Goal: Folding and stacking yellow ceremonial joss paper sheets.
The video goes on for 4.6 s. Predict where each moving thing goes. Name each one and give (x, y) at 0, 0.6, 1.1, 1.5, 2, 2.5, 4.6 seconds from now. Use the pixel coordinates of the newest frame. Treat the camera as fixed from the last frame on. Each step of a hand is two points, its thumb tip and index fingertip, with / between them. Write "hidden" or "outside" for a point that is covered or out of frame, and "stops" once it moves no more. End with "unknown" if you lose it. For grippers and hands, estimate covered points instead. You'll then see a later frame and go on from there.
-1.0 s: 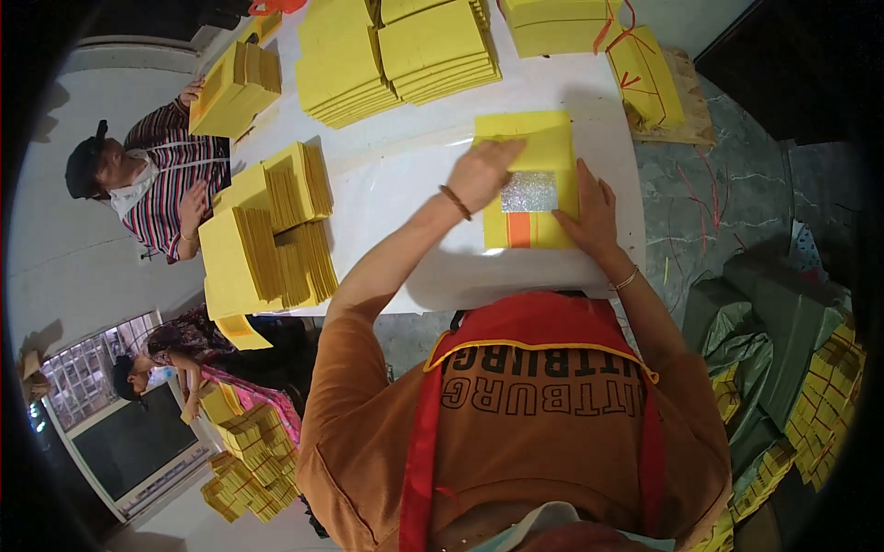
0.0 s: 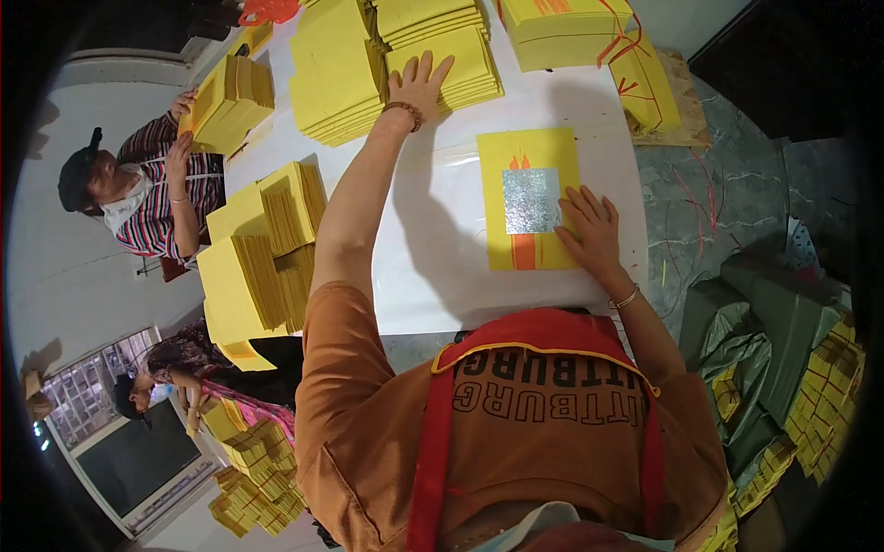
folded yellow joss paper: (439, 62) (427, 102) stops
yellow joss paper with silver foil: (530, 199) (530, 199) (533, 199) (523, 176) (533, 201) (532, 192) (531, 190)
left hand: (437, 99)/(452, 60) (490, 170)/(500, 136) (520, 249)/(544, 226) (511, 229)/(516, 209) (514, 261)/(520, 223) (499, 225)/(503, 216) (502, 197)/(495, 199)
right hand: (560, 229)/(564, 203) (567, 219)/(569, 196) (569, 222)/(568, 200) (579, 217)/(588, 180) (570, 236)/(568, 225) (568, 234)/(565, 219) (563, 203)/(576, 180)

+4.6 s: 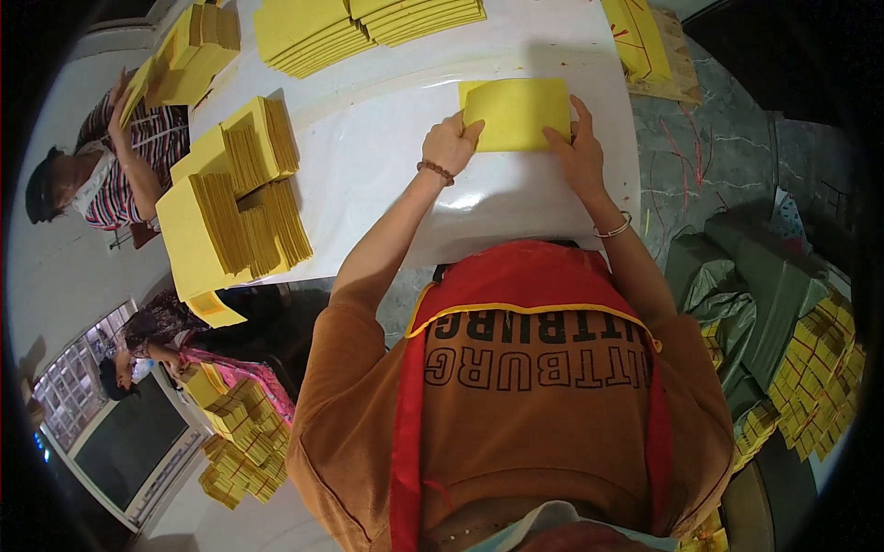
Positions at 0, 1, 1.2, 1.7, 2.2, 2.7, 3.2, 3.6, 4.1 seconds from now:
yellow joss paper with silver foil: (515, 115) (513, 114) (513, 116) (512, 118) (514, 117) (514, 118) (513, 116) (518, 93) outside
left hand: (483, 122)/(475, 125) (482, 114)/(464, 94) (517, 118)/(510, 90) (526, 132)/(519, 94) (522, 129)/(518, 95) (511, 119)/(507, 91) (515, 157)/(521, 125) (497, 112)/(511, 88) outside
right hand: (550, 130)/(564, 108) (547, 128)/(553, 114) (548, 127)/(553, 113) (547, 129)/(551, 114) (514, 168)/(517, 136) (529, 177)/(532, 141) (547, 176)/(556, 138) (567, 172)/(577, 139) (564, 172)/(566, 144)

